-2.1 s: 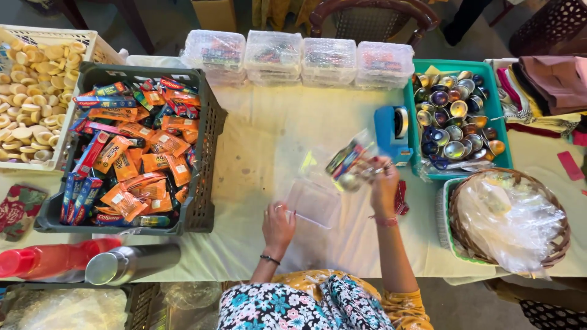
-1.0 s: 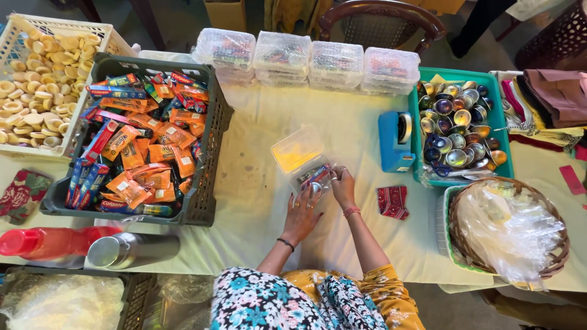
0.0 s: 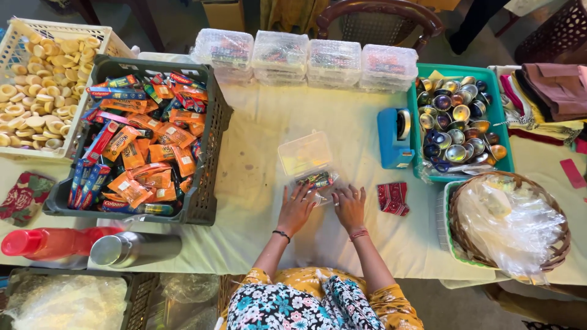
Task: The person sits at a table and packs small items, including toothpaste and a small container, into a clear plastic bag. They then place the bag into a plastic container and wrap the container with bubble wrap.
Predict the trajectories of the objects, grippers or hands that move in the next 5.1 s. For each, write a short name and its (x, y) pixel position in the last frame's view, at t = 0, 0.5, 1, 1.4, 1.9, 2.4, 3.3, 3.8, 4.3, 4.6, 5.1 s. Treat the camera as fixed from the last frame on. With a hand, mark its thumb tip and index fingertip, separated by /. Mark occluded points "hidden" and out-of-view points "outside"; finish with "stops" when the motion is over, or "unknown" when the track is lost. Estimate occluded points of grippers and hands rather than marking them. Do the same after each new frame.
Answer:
bubble wrap sheet: hidden hidden hidden hidden hidden hidden outside outside (176, 325) (156, 320) (175, 284)
left hand: (314, 204)/(314, 189) (317, 224)/(314, 203) (306, 214)/(286, 193) (304, 210)/(283, 190) (312, 209)/(295, 185) (303, 185)/(305, 178) (285, 248)/(277, 225) outside (210, 289)/(208, 292) (213, 266)/(209, 268) (234, 264)/(225, 253)
right hand: (334, 195)/(336, 192) (321, 202)/(329, 183) (324, 191)/(330, 178) (322, 193)/(326, 177) (325, 198)/(332, 182) (349, 189)/(358, 185) (315, 210)/(326, 185) (318, 223)/(331, 199) (319, 229)/(330, 205) (319, 227)/(329, 202) (240, 264)/(235, 260)

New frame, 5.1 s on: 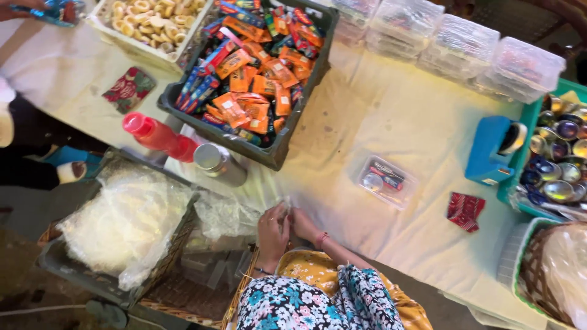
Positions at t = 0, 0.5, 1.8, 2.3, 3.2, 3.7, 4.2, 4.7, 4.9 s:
clear plastic box with hinged lid: (386, 181) (386, 181) (386, 181) (386, 181) (386, 182) (413, 200) (473, 211) (432, 172) (438, 167)
clear bag of toothpaste and small items: (383, 178) (383, 178) (383, 178) (383, 178) (381, 182) (413, 196) (470, 212) (430, 175) (436, 170)
bubble wrap sheet: (234, 215) (248, 216) (398, 178) (375, 163) (332, 160) (368, 169) (382, 169) (380, 163) (369, 178)
left hand: (288, 218)/(283, 205) (213, 249)/(214, 256) (360, 188)/(359, 190) (369, 142)/(390, 144) (324, 175)/(304, 161) (355, 193)/(359, 162) (378, 202)/(383, 160) (377, 197)/(383, 166) (367, 220)/(380, 209)
right hand: (287, 219)/(283, 214) (300, 205)/(292, 201) (442, 181)/(439, 174) (386, 177)/(365, 168) (383, 201)/(407, 176) (412, 207)/(426, 201) (476, 219)/(444, 198) (427, 183)/(419, 176) (432, 178)/(424, 171)

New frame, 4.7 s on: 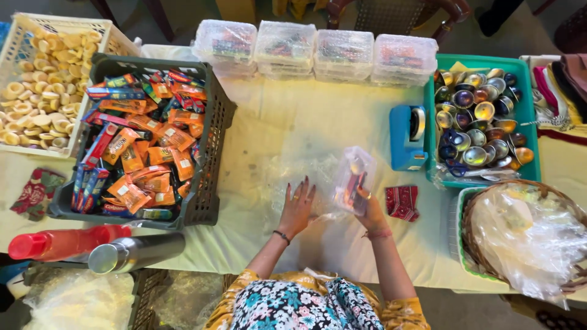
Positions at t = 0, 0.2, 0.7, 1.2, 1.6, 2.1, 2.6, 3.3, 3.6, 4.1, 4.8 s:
clear plastic box with hinged lid: (354, 181) (355, 176) (348, 181) (319, 198) (311, 211) (309, 194) (312, 180) (312, 180) (316, 167) (318, 182) (322, 191)
clear bag of toothpaste and small items: (354, 183) (355, 179) (348, 184) (317, 199) (311, 213) (308, 196) (311, 183) (311, 183) (314, 167) (317, 184) (325, 195)
bubble wrap sheet: (305, 188) (302, 203) (303, 205) (309, 199) (306, 206) (300, 191) (296, 188) (309, 180) (304, 179) (308, 182) (321, 185)
left hand: (318, 217)/(313, 185) (318, 242)/(325, 228) (315, 210)/(297, 176) (314, 214)/(294, 185) (303, 220)/(287, 187) (301, 206)/(275, 187) (297, 220)/(280, 201) (319, 241)/(317, 214) (328, 251)/(341, 232) (330, 262)/(344, 234) (314, 243)/(319, 239)
right hand: (360, 188)/(352, 182) (361, 183)/(354, 177) (345, 190)/(354, 178) (336, 207)/(329, 196) (320, 235)/(314, 202) (305, 212)/(321, 178) (328, 174)/(346, 168) (381, 126)/(390, 122) (313, 188)/(321, 151) (318, 204)/(319, 168) (326, 251)/(319, 225)

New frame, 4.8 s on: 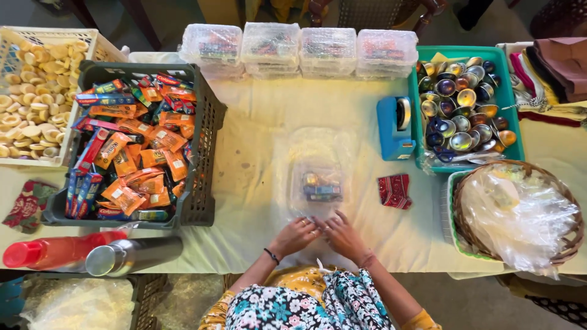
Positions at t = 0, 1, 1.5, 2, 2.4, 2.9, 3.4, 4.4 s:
clear plastic box with hinged lid: (317, 184) (320, 193) (314, 193) (311, 203) (307, 198) (308, 201) (309, 202) (316, 201)
clear bag of toothpaste and small items: (320, 188) (322, 194) (317, 194) (311, 206) (308, 198) (311, 202) (314, 203) (319, 204)
bubble wrap sheet: (316, 179) (317, 176) (310, 177) (308, 187) (304, 186) (304, 188) (305, 185) (311, 185)
left hand: (312, 236)/(317, 232) (296, 191)/(298, 191) (291, 193)/(292, 192) (286, 189)/(273, 177) (322, 212)/(318, 206) (319, 214)/(315, 204) (321, 202)/(316, 199) (312, 209)/(309, 200)
right hand: (324, 243)/(316, 217) (346, 189)/(349, 186) (337, 187)/(341, 183) (329, 188)/(335, 189) (334, 165)/(339, 156) (341, 184)/(332, 177) (340, 197)/(341, 196) (339, 194)/(338, 192)

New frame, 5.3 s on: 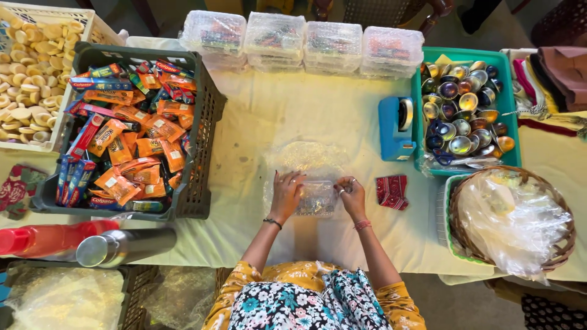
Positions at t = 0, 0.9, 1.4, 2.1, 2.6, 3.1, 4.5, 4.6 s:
clear plastic box with hinged lid: (312, 197) (302, 174) (302, 174) (299, 179) (299, 176) stops
bubble wrap sheet: (308, 182) (296, 164) (302, 171) (299, 178) stops
left hand: (301, 186)/(305, 177) (316, 196)/(316, 169) (313, 194)/(302, 178) (258, 174)/(263, 173) (270, 184)/(257, 176) (299, 198)/(303, 182) (294, 197)/(311, 186) (294, 198)/(310, 186)
right hand: (336, 185)/(339, 182) (310, 133)/(314, 114) (312, 187)/(311, 184) (311, 194)/(309, 192) (310, 199)/(307, 191) (314, 197)/(312, 189) (413, 134)/(412, 132) (412, 139)/(411, 136)

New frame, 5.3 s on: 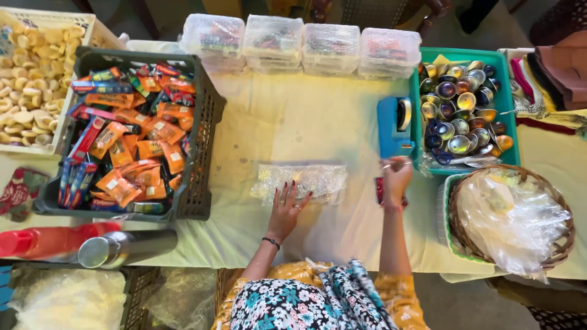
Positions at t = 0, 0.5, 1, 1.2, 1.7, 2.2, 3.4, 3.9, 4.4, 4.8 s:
clear plastic box with hinged lid: (301, 183) (298, 183) (299, 183) (299, 182) (304, 188) (309, 195) (309, 212) (306, 203) (308, 207) (304, 208)
bubble wrap sheet: (300, 183) (297, 183) (299, 183) (299, 182) (303, 189) (309, 198) (308, 217) (304, 208) (306, 212) (302, 214)
piece of clear tape: (387, 163) (313, 196) (309, 194) hidden hidden hidden hidden hidden hidden hidden
left hand: (294, 208)/(310, 193) (296, 211)/(308, 194) (297, 213)/(306, 193) (297, 213)/(306, 193) (310, 220)/(308, 193) (306, 212)/(284, 190) (307, 186)/(310, 181) (305, 172)/(306, 168) (305, 177)/(309, 173) (306, 176)/(306, 173)
right hand: (384, 161)/(392, 159) (313, 196)/(320, 191) (312, 191)/(318, 186) (312, 194)/(321, 194) (323, 198)/(333, 190) (328, 184)/(341, 182) (317, 185)/(321, 187) (314, 175)/(319, 163) (319, 175)/(318, 171) (306, 188)/(310, 171)

